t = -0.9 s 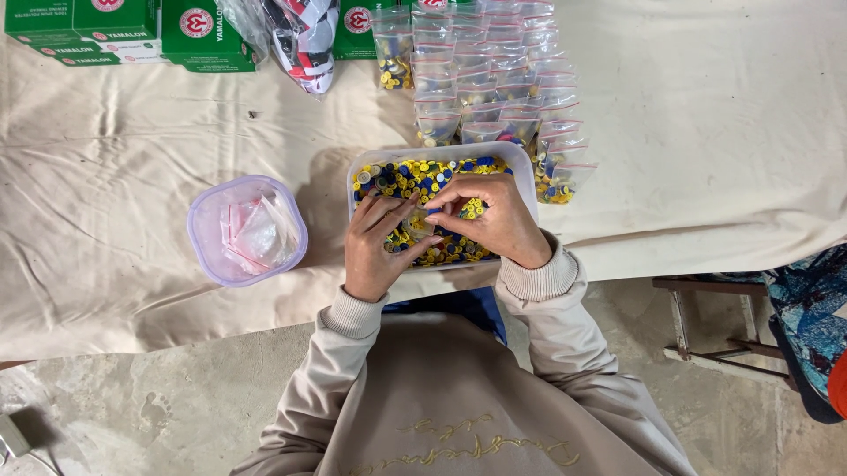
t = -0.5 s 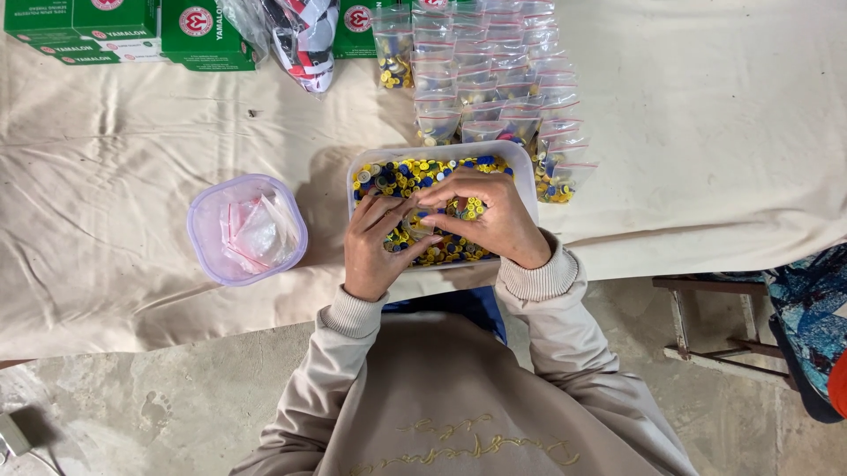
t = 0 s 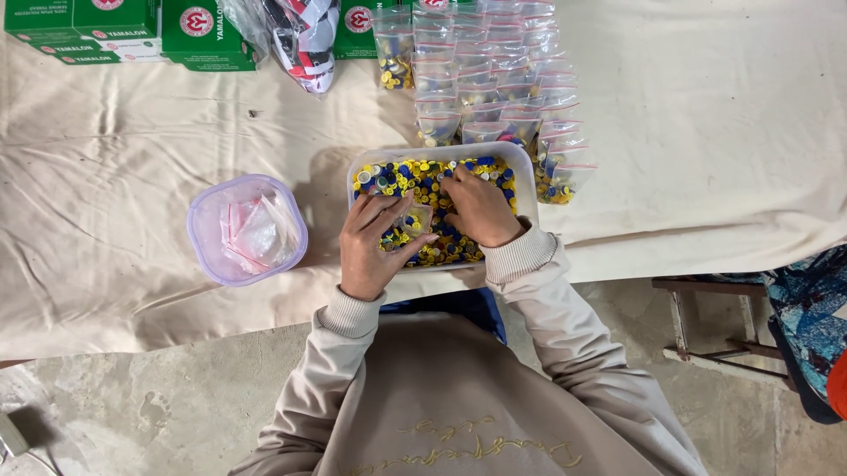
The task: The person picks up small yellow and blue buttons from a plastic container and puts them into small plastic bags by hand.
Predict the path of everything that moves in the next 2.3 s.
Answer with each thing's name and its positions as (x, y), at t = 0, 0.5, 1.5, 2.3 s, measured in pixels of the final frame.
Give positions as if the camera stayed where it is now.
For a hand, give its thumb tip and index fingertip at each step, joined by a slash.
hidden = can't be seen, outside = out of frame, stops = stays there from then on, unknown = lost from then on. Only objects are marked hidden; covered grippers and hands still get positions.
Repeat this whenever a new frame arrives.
right hand: (448, 214)/(446, 190) (443, 209)/(439, 206) (422, 218)/(421, 202) (441, 208)/(433, 193)

